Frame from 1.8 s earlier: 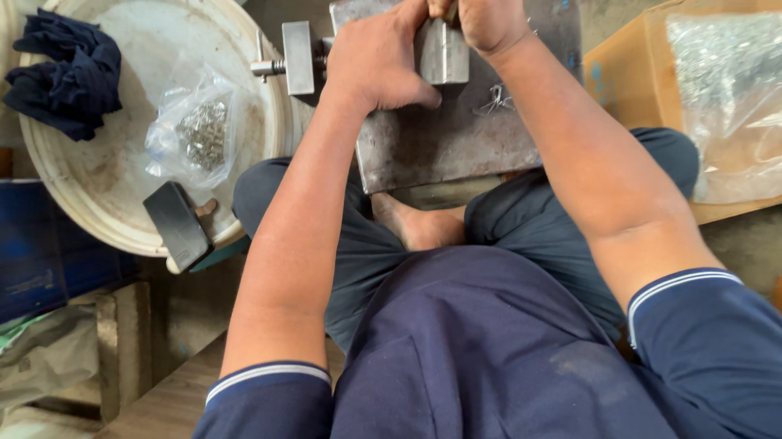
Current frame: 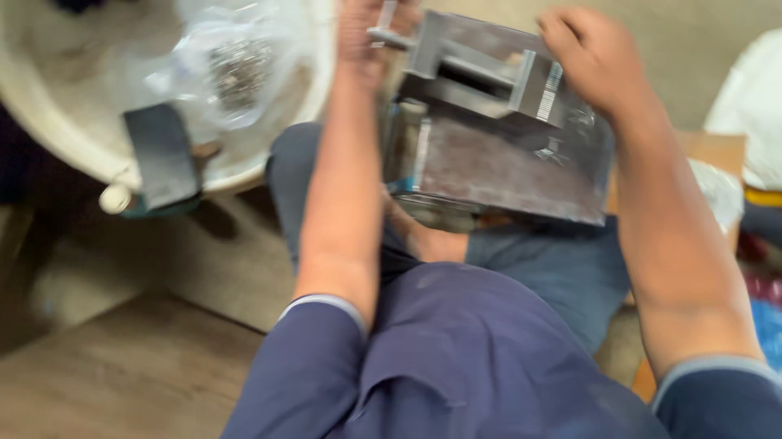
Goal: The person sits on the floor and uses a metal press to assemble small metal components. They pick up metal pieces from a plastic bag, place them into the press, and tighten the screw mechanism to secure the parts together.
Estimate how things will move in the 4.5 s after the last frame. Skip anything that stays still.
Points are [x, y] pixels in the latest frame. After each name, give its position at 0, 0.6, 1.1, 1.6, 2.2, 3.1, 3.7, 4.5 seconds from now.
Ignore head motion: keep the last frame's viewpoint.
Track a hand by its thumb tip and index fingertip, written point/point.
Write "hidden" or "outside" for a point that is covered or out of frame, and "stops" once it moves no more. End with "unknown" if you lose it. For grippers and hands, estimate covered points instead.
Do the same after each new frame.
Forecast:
vise screw with T-handle: hidden [384, 38] [384, 38] [387, 30] [402, 33] [416, 35] stops
handful of small metal pins: [550, 91] [550, 91] [550, 91] [550, 91] [550, 91] [550, 91] [534, 114] [514, 142]
right hand: [535, 36]/[540, 38] [494, 111]/[531, 53] [506, 113]/[555, 48] [496, 108]/[560, 30] [549, 154]/[607, 122] [548, 157]/[608, 117] [521, 150]/[569, 68] [592, 155]/[628, 119]

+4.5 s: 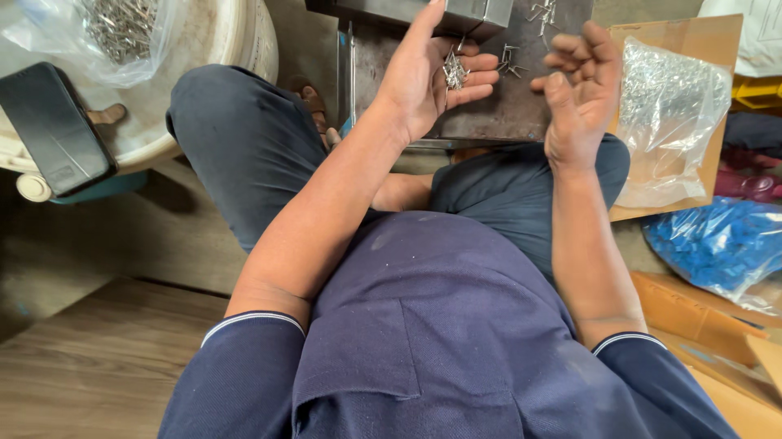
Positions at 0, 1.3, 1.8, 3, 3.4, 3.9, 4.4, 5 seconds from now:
right hand: [545, 79]/[588, 26] [546, 66]/[557, 42] [559, 63]/[552, 66] [515, 84]/[520, 79] [514, 82]/[517, 76] [511, 93]/[517, 90] [520, 90]/[525, 88] [521, 89]/[527, 87]

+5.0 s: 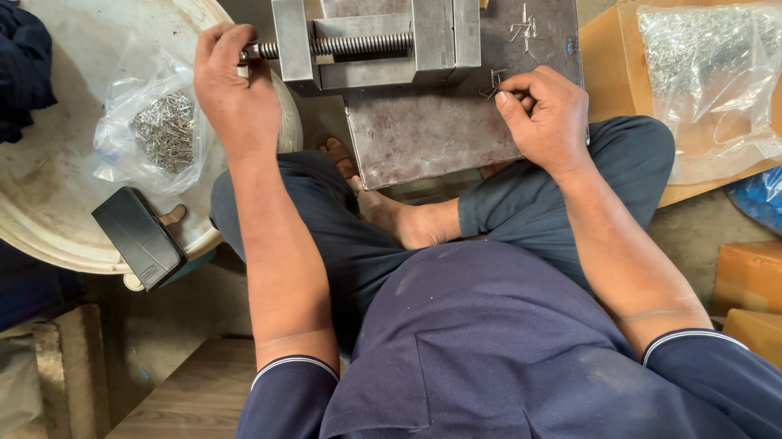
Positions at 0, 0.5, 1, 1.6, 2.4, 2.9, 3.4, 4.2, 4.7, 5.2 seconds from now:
small metal pin: hidden hidden hidden [500, 87] [501, 114] [478, 13] hidden hidden hidden hidden
small metal pin: hidden hidden hidden hidden hidden hidden hidden [510, 98] [496, 101] [491, 101]
left hand: [259, 61]/[252, 30] [258, 65]/[251, 24] [261, 85]/[222, 41] [468, 124]/[462, 110] [497, 124]/[487, 124] [492, 110]/[487, 96] [479, 106]/[481, 95] [486, 104]/[484, 89] [492, 115]/[490, 112] [480, 123]/[475, 114]
right hand: [501, 94]/[507, 90] [502, 95]/[507, 91] [551, 49]/[556, 66] [512, 93]/[515, 90] [510, 110]/[512, 104] [496, 12]/[494, 8] [539, 46]/[543, 50] [520, 90]/[525, 92] [501, 95]/[508, 97] [499, 106]/[504, 97]

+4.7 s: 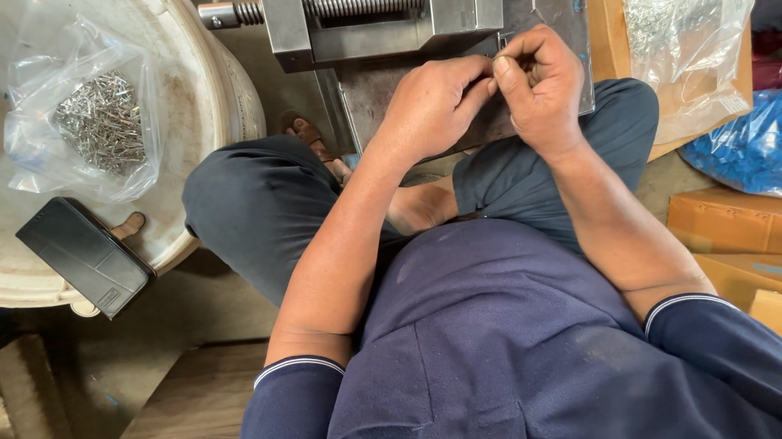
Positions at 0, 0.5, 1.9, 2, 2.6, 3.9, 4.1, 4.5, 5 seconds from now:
small metal pin: hidden hidden hidden [494, 53] [503, 57] [490, 67] [499, 31] outside hidden
left hand: [494, 82]/[489, 78] [477, 91]/[473, 82] [468, 71]/[464, 67] [470, 68]/[463, 68] [493, 84]/[477, 72] [486, 78]/[485, 73] [488, 74]/[487, 55] [489, 81]/[479, 59] [484, 78]/[477, 55]
right hand: [499, 58]/[506, 61] [496, 71]/[502, 61] [515, 61]/[519, 56] [505, 63]/[511, 55] [504, 63]/[515, 49] [498, 67]/[506, 60] [515, 24]/[521, 26] outside [546, 42]/[543, 37]

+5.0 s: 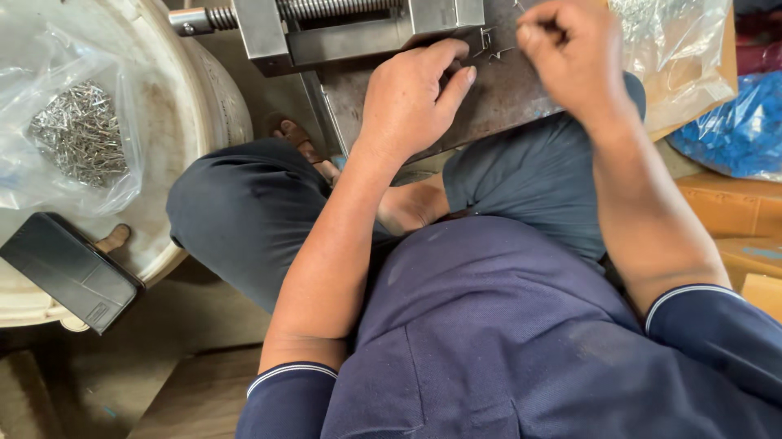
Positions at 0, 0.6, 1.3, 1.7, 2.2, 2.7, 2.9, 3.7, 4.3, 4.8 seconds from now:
small metal pin: hidden [500, 51] [481, 60] outside outside hidden hidden hidden hidden hidden
small metal pin: hidden hidden hidden hidden hidden hidden [492, 52] [479, 57] outside hidden
left hand: [470, 73]/[463, 49] [470, 73]/[466, 47] [474, 74]/[465, 74] [479, 79]/[471, 53] [478, 82]/[469, 61] [464, 74]/[462, 52] [469, 77]/[467, 53] [473, 70]/[457, 77] [476, 77]/[465, 56] [464, 70]/[465, 55]
right hand: [531, 34]/[528, 30] [512, 58]/[511, 52] [493, 65]/[492, 53] outside outside [512, 55]/[512, 49] [503, 62]/[509, 50] [491, 57]/[493, 51] outside outside

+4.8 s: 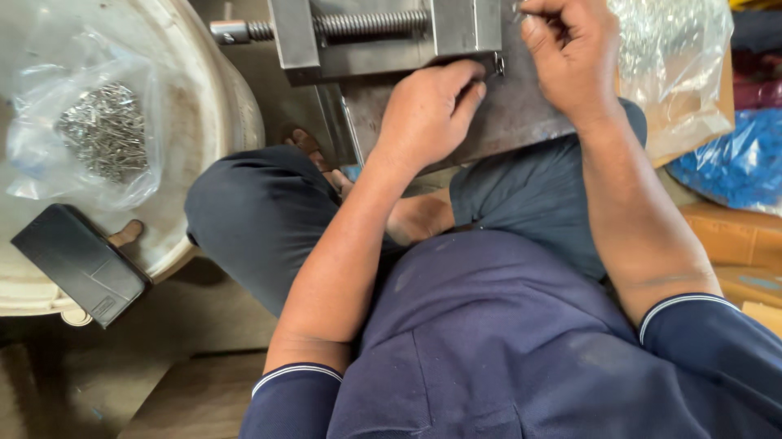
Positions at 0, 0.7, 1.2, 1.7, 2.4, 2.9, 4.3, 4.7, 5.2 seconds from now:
small metal pin: hidden [508, 100] [504, 105] [499, 87] outside outside hidden hidden hidden
small metal pin: hidden hidden hidden hidden hidden hidden [510, 66] [496, 79] [494, 76]
left hand: [481, 88]/[481, 74] [482, 87]/[481, 73] [487, 89]/[485, 71] [497, 96]/[488, 97] [497, 103]/[489, 79] [496, 104]/[487, 83] [496, 95]/[488, 67] [494, 89]/[484, 87] [491, 95]/[483, 89]
right hand: [527, 20]/[530, 9] [523, 106]/[520, 98] [514, 102]/[521, 99] [505, 84]/[517, 84] outside outside [527, 60]/[525, 68] [512, 71]/[508, 75] [502, 72]/[513, 71]

